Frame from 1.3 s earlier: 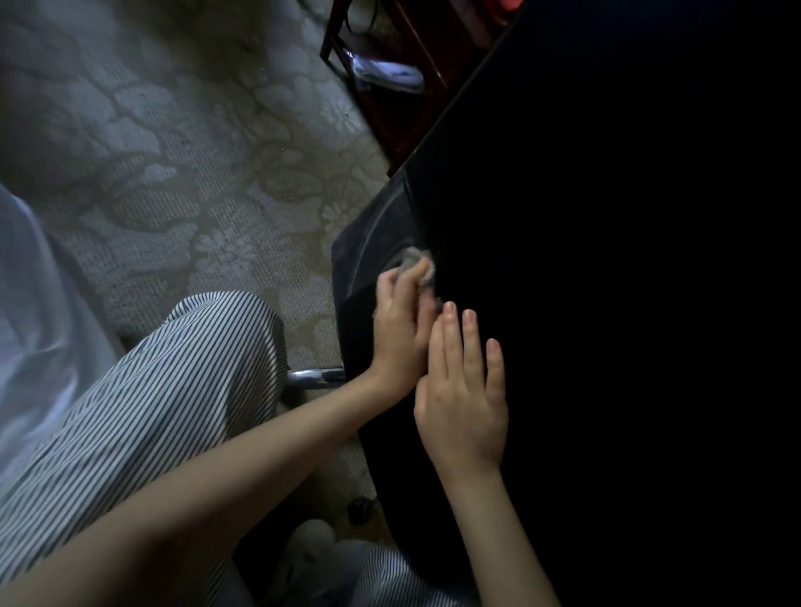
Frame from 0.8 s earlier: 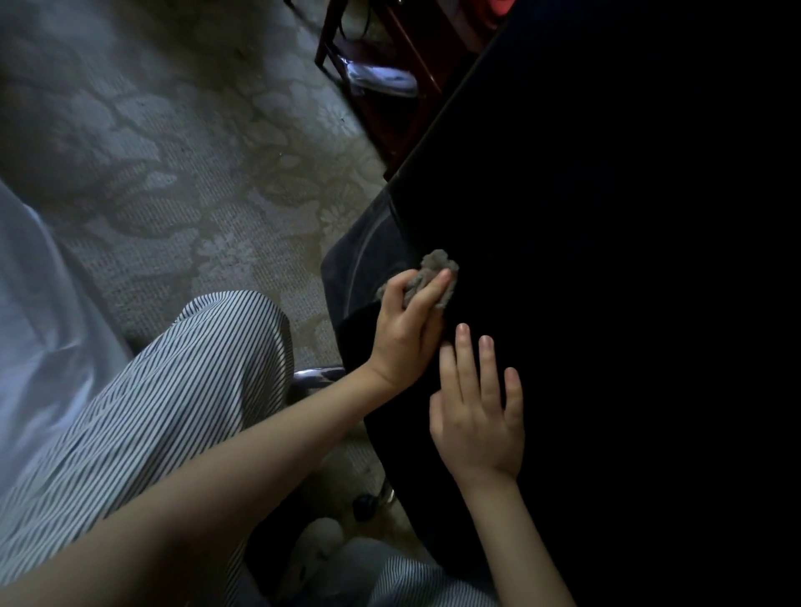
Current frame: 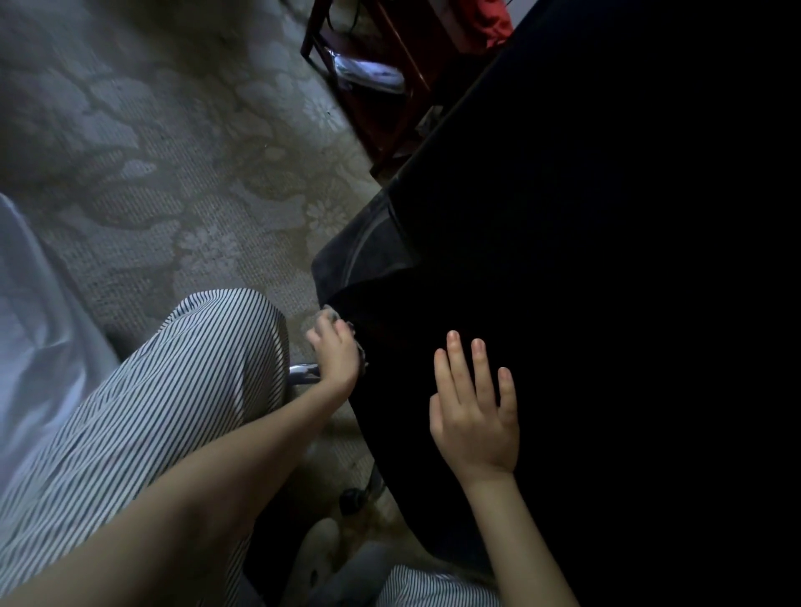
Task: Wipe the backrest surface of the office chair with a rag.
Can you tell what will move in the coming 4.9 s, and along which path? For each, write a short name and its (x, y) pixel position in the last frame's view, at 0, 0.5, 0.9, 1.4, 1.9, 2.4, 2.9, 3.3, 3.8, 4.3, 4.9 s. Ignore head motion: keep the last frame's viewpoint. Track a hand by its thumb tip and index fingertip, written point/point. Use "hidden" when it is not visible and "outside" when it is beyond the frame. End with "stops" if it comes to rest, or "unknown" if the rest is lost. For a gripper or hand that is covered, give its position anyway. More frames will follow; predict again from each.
small gray rag: (338, 327) (443, 284) (421, 297) (324, 318) (362, 286) (434, 247) (341, 310) (324, 318) (420, 323) (391, 302) (302, 350)
black office chair: (595, 294) (609, 314) (601, 340) (549, 296) (558, 289) (576, 295) (580, 325) (582, 323) (612, 346) (600, 369) (546, 352)
left hand: (338, 321)/(334, 313) (458, 314)/(455, 263) (438, 323)/(433, 287) (326, 319)/(313, 301) (368, 281)/(355, 263) (447, 276)/(443, 232) (357, 321)/(335, 288) (325, 312)/(308, 298) (445, 346)/(417, 289) (406, 322)/(400, 282) (302, 348)/(308, 339)
right hand: (447, 380)/(447, 341) (451, 402)/(454, 370) (459, 382)/(451, 348) (429, 347)/(427, 310) (429, 338)/(428, 301) (439, 361)/(443, 332) (451, 399)/(451, 361) (450, 390)/(449, 355) (476, 433)/(469, 394) (435, 408)/(429, 371) (429, 383)/(421, 343)

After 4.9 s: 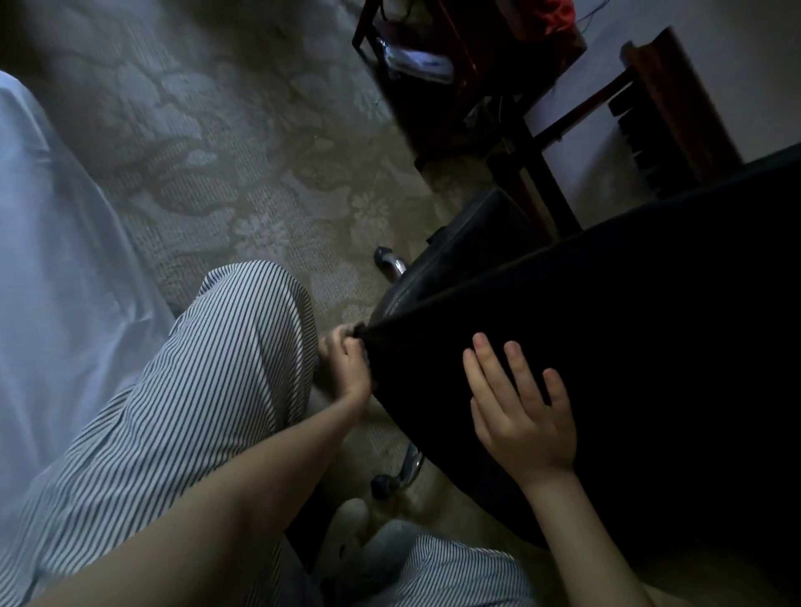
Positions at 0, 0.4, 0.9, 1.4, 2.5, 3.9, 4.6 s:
small gray rag: (350, 338) (363, 354) (416, 270) (626, 270) (788, 87) (590, 218) (544, 348)
black office chair: (607, 357) (614, 338) (653, 306) outside outside (661, 281) (674, 322)
left hand: (351, 336)/(356, 328) (344, 339)/(360, 343) (429, 271)/(421, 253) (676, 299)/(667, 232) (765, 148)/(782, 89) (621, 208)/(643, 196) (532, 352)/(505, 347)
right hand: (480, 379)/(475, 340) (471, 351)/(468, 313) (478, 329)/(476, 297) (656, 413)/(667, 355) outside (632, 359)/(613, 324) (600, 389)/(591, 363)

